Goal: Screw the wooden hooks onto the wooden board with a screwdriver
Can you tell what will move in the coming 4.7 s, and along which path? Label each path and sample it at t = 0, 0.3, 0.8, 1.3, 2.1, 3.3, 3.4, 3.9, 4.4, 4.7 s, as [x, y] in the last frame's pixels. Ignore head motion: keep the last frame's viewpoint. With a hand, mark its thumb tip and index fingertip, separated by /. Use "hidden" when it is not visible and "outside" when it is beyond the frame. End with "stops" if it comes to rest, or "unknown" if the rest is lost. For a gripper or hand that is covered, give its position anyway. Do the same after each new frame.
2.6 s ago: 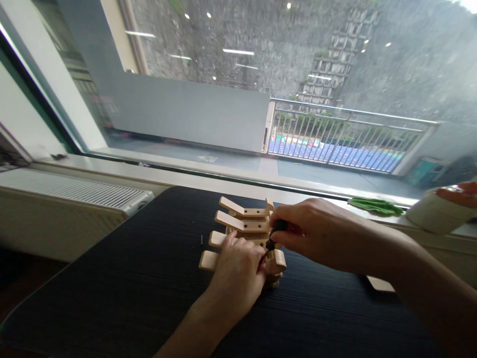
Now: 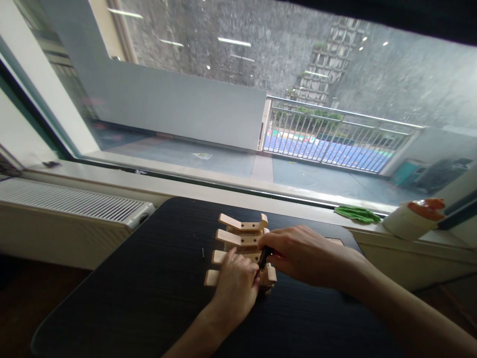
right hand: [274, 258]/[270, 259] [265, 254]/[269, 250] [264, 255]/[272, 254] [277, 264]/[276, 265] [275, 262]/[270, 262] [268, 260]/[275, 255] [273, 265]/[272, 255] [271, 261]/[272, 255] [264, 252]/[266, 256] [274, 263]/[272, 259]

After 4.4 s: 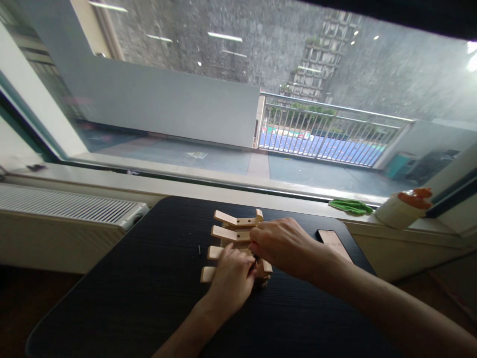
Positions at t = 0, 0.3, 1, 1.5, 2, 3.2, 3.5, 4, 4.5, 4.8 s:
left hand: [255, 267]/[259, 270] [256, 267]/[259, 268] [257, 266]/[259, 269] [243, 273]/[250, 274] [255, 268]/[255, 276] [255, 267]/[257, 270] stops
right hand: [257, 244]/[260, 249] [267, 254]/[265, 251] [266, 253]/[264, 253] [259, 249]/[263, 247] [260, 254]/[264, 251] [259, 255]/[263, 248] [261, 259]/[267, 263] [264, 261]/[257, 252] [259, 254]/[261, 252] [266, 260]/[263, 259]

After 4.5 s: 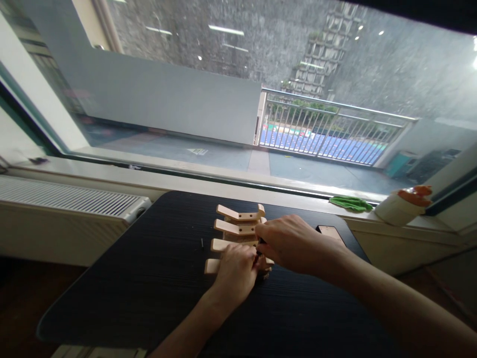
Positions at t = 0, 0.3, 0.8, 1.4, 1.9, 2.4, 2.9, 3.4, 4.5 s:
left hand: [259, 258]/[259, 262] [260, 259]/[259, 262] [248, 261]/[255, 258] [218, 269]/[223, 270] [223, 269]/[231, 266] [256, 261]/[259, 261] [259, 259]/[261, 262] [259, 259]/[260, 260] [260, 258]/[262, 259]

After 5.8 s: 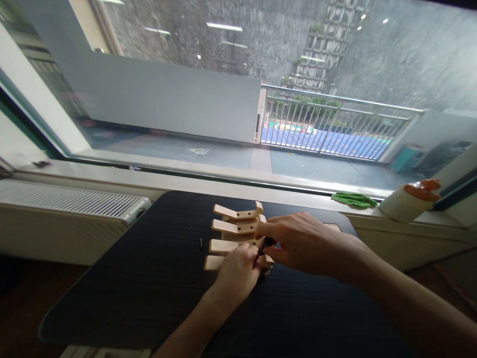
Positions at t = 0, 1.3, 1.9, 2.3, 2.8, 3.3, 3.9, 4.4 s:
right hand: [270, 249]/[266, 246] [268, 248]/[272, 248] [274, 248]/[271, 245] [264, 241]/[267, 236] [268, 240]/[271, 240] [278, 244]/[272, 244] [268, 250]/[268, 242] [269, 239]/[269, 241]

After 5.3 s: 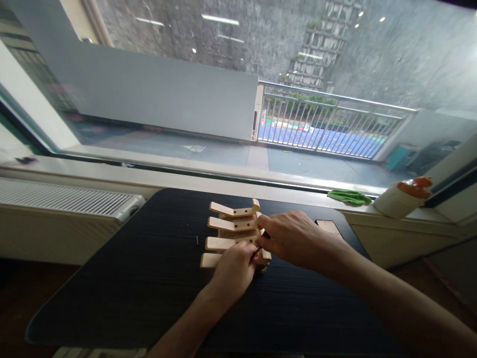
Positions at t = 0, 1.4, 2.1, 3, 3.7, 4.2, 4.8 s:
right hand: [263, 236]/[269, 236] [263, 247]/[266, 240] [262, 246]/[262, 236] [262, 244]/[264, 242] [271, 243]/[268, 242] [262, 236]/[267, 238] [260, 243]/[264, 239]

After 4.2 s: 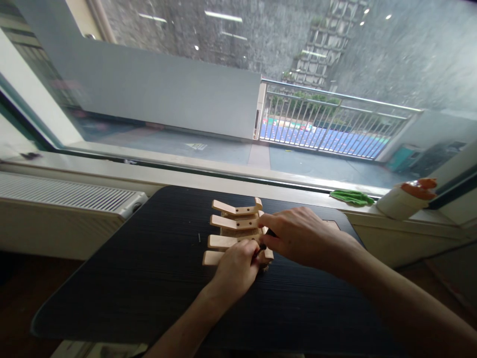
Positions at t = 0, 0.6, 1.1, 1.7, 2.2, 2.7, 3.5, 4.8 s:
right hand: [265, 235]/[270, 237] [264, 242]/[267, 237] [274, 238]/[271, 239] [270, 245]/[271, 245] [266, 232]/[272, 235] [276, 238]/[277, 239] [264, 239]/[267, 237] [260, 237]/[274, 240]

